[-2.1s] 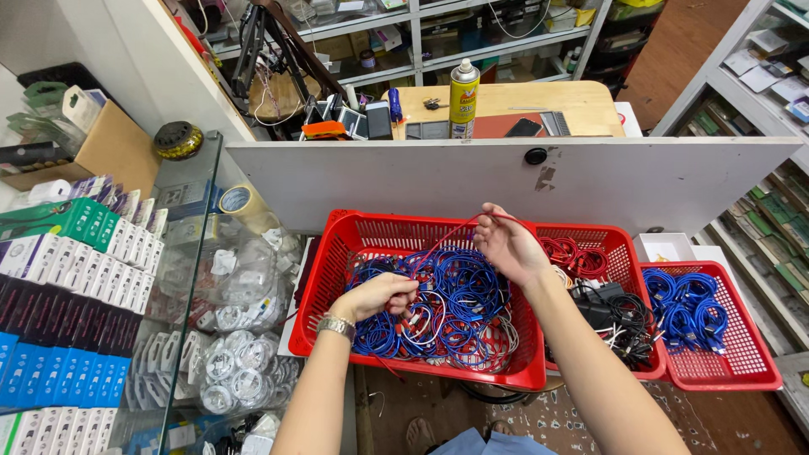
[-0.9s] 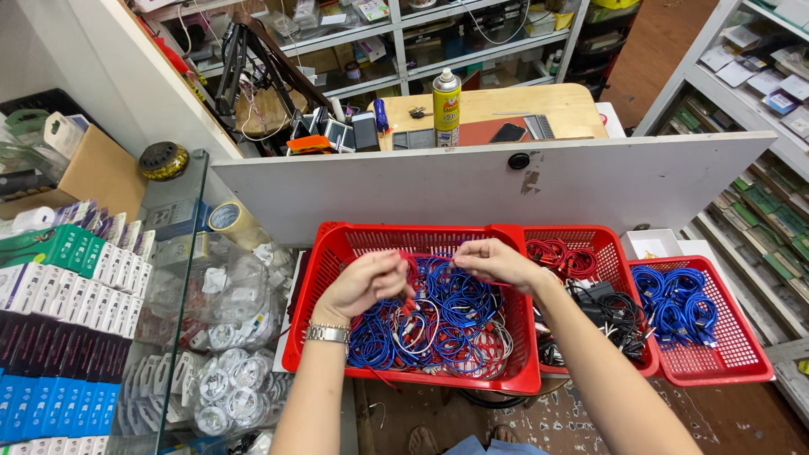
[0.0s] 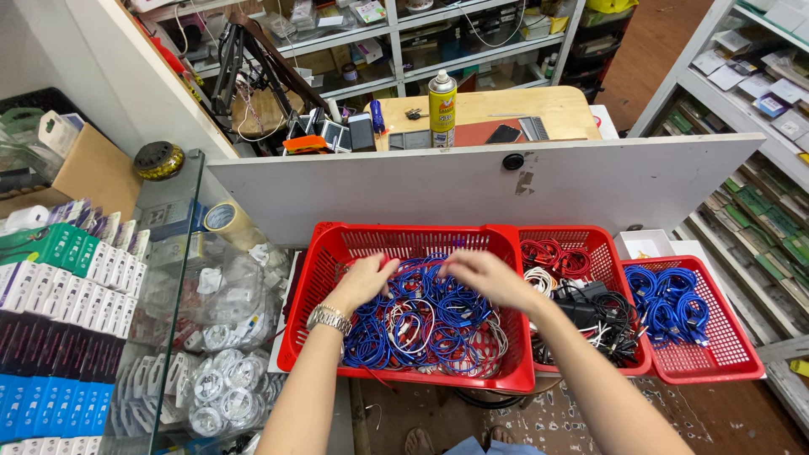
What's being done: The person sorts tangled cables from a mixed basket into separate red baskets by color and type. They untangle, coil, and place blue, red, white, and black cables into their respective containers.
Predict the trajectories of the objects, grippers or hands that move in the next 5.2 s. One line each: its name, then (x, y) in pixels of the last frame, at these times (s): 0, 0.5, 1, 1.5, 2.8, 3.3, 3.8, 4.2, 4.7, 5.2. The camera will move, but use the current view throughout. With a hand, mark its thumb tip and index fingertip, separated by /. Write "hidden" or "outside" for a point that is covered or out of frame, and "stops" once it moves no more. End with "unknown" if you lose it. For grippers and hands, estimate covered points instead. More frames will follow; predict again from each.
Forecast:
red cable: (393, 267) (405, 244) (431, 271) (435, 259) (522, 251) (552, 240) (577, 240) (580, 244) (581, 254) (580, 261)
left hand: (394, 262)/(385, 278) (411, 239)/(419, 246) (431, 264)/(437, 269) (430, 257)/(425, 249) (517, 257)/(504, 254) (539, 250)/(541, 249) (564, 247)/(562, 237) (563, 254)/(563, 243) (573, 260)/(576, 247) (492, 229)/(495, 228)
right hand: (450, 268)/(443, 273) (415, 313)/(408, 313) (438, 258)/(423, 256) (460, 264)/(462, 256) (529, 253)/(540, 235) (558, 252)/(560, 225) (583, 251)/(587, 230) (585, 256)/(584, 231) (591, 251)/(587, 243) (515, 231)/(511, 222)

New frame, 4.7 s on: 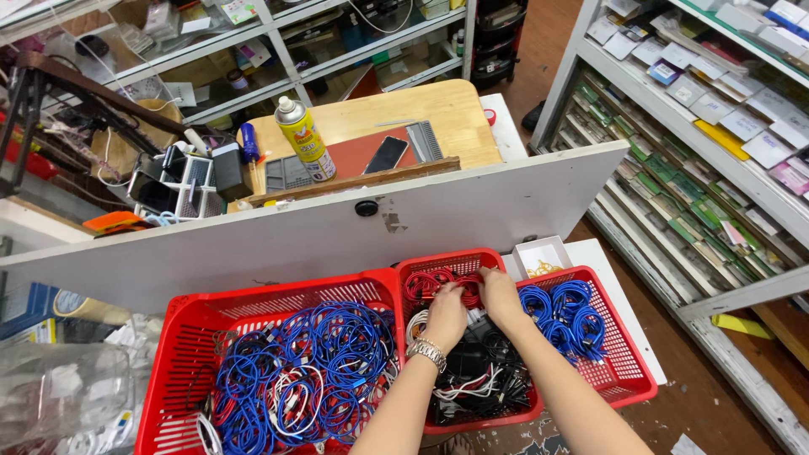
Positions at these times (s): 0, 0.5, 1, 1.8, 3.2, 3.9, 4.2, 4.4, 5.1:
red cable: (469, 291) (464, 307) stops
blue cable: hidden hidden (284, 385) (242, 327) (228, 368) (267, 365) (259, 365) (247, 368) (280, 340)
left hand: (460, 302)/(463, 285) (353, 297)/(360, 292) (254, 383)/(260, 380) (226, 359)/(238, 341) (122, 365)/(146, 381) (268, 365)/(287, 347) (205, 348)/(218, 367) (150, 365)/(166, 380) (286, 338)/(294, 364)
right hand: (482, 283)/(478, 272) (377, 296)/(375, 283) (312, 386)/(300, 380) (262, 348)/(266, 368) (290, 383)/(304, 387) (290, 371)/(299, 382) (320, 383)/(334, 395) (350, 370)/(361, 382) (298, 355)/(285, 316)

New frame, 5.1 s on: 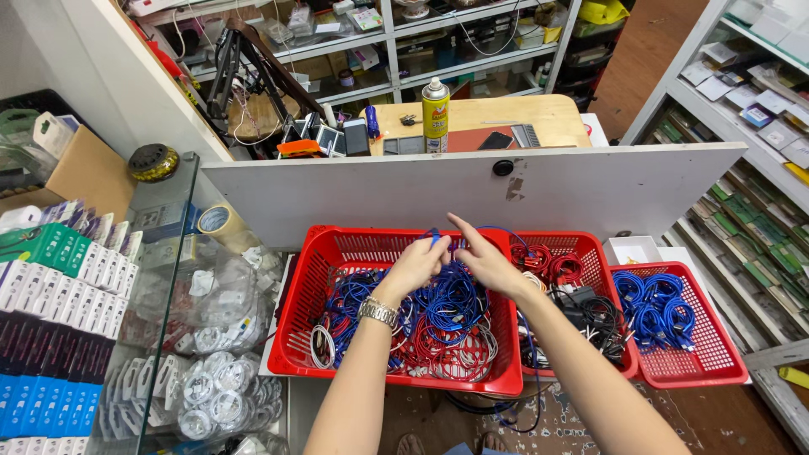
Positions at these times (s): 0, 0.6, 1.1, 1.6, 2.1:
blue cable: (439, 240) (426, 241) (416, 237) (443, 245) (444, 243)
left hand: (446, 238)/(442, 263) (409, 212)/(428, 211) (403, 206)/(420, 198) (425, 234)/(436, 247) (432, 228)/(444, 245)
right hand: (453, 252)/(445, 223) (437, 258)/(428, 268) (445, 295)/(443, 310) (456, 250)/(449, 259) (463, 231)/(453, 237)

